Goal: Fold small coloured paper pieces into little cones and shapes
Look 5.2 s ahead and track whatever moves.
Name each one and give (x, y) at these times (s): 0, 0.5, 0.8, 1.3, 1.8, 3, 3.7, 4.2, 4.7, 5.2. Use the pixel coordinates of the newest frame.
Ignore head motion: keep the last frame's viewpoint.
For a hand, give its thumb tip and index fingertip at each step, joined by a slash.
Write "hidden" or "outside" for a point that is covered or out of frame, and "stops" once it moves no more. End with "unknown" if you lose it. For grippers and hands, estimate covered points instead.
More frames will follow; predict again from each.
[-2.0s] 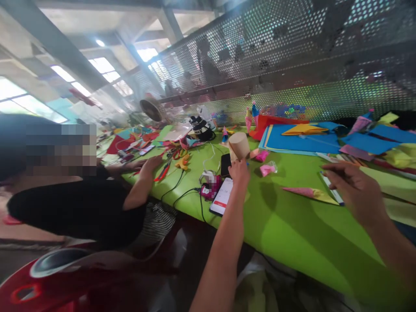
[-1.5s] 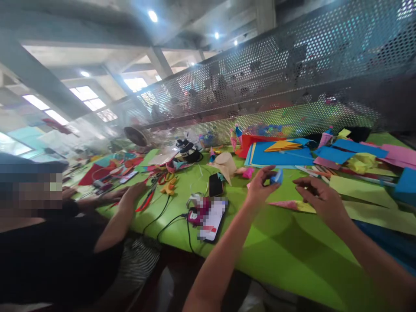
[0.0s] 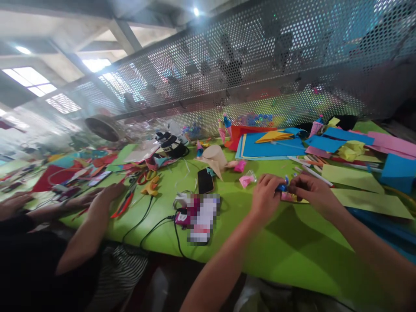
left hand: (275, 189)/(285, 185) (281, 193)/(289, 188) (293, 192)/(289, 186) (286, 186)/(283, 188) (283, 187)/(281, 188) (282, 191)/(282, 185) (280, 193)/(281, 196) (285, 187)/(282, 196) stops

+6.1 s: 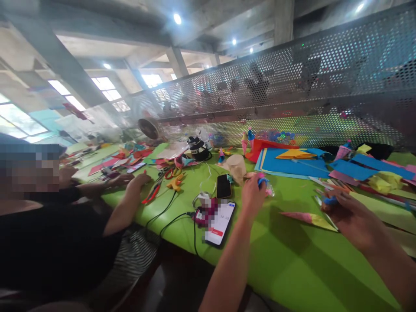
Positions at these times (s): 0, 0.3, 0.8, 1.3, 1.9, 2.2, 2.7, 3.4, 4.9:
blue clay in plastic wrap: (263, 184) (270, 185) (301, 201) (299, 201) (297, 204) (298, 205) (297, 203) (296, 204) (289, 200)
small blue clay piece: (330, 201) (326, 198) (315, 201) (311, 202) (308, 205) (312, 205) (311, 202) (308, 203) (307, 200)
left hand: (262, 183)/(262, 182) (270, 183)/(271, 180) (306, 205)/(301, 200) (306, 205)/(302, 201) (307, 208)/(301, 208) (304, 206)/(301, 206) (311, 208)/(303, 204) (298, 208)/(300, 207) (295, 202)/(294, 202)
right hand: (335, 195)/(331, 192) (334, 195)/(329, 192) (320, 200)/(317, 199) (309, 206)/(308, 201) (306, 208)/(308, 205) (306, 207)/(310, 206) (309, 204)/(310, 203) (306, 208)/(307, 204) (314, 203)/(310, 199)

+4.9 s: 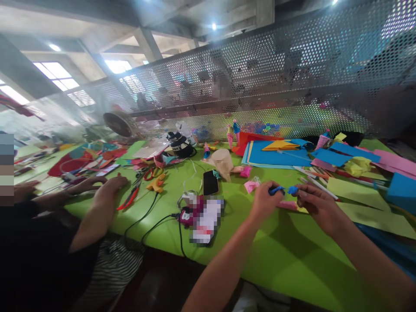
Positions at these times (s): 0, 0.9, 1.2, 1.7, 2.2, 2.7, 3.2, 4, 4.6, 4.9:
blue clay in plastic wrap: (276, 191) (245, 184) (238, 183) stops
left hand: (281, 193)/(280, 193) (250, 179)/(245, 170) (278, 178)/(272, 170) (284, 174)/(296, 166) (298, 198)/(317, 195) (286, 200)/(293, 196) (259, 197)/(267, 198) (249, 199)/(258, 211) (275, 220)/(277, 208) (271, 223)/(280, 208)
right hand: (299, 192)/(295, 189) (305, 191)/(304, 187) (298, 192)/(297, 192) (285, 218)/(281, 187) (277, 226)/(274, 190) (274, 215)/(273, 187) (285, 217)/(273, 199) (269, 223)/(262, 206) (269, 217)/(265, 198) (245, 244)/(244, 211)

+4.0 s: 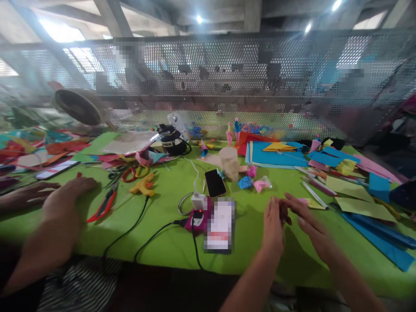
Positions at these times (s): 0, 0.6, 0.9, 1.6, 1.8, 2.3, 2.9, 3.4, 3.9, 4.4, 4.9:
pink and yellow paper cone: (311, 203) (311, 203) (311, 203) (311, 203) (311, 203) (311, 203) (311, 203) (319, 183) (313, 187) (320, 195) (326, 198)
small blue clay piece: hidden hidden hidden hidden hidden hidden (363, 225) (361, 187) (336, 179) (341, 183) (335, 181)
left hand: (278, 196)/(280, 208) (306, 215)/(301, 204) (306, 217)/(305, 203) (325, 224)/(336, 222) (309, 222)/(324, 228) (332, 218)/(337, 217) (300, 207)/(298, 200) (323, 196)/(310, 184) (320, 201)/(307, 194) (322, 207)/(316, 197) (327, 209)/(320, 201)
right hand: (296, 219)/(285, 202) (299, 213)/(292, 195) (280, 241)/(278, 209) (303, 224)/(304, 194) (326, 218)/(320, 195) (346, 235)/(338, 231) (367, 229)/(361, 223) (363, 189)/(358, 183) (337, 181)/(336, 177) (343, 184)/(336, 180) (339, 184)/(333, 179)

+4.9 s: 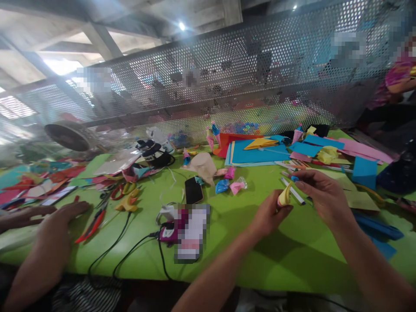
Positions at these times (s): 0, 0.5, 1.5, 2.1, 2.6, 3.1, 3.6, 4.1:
left hand: (293, 208)/(289, 199) (293, 207)/(290, 200) (293, 207)/(288, 203) (293, 208)/(289, 202) (297, 215)/(295, 208) (296, 212)/(293, 205) (294, 208)/(288, 204) (290, 210)/(285, 201)
right hand: (295, 181)/(294, 176) (294, 184)/(293, 178) (292, 184)/(291, 181) (292, 187)/(290, 179) (297, 187)/(291, 183) (300, 185)/(288, 177) (292, 185)/(291, 183) (290, 185)/(287, 176)

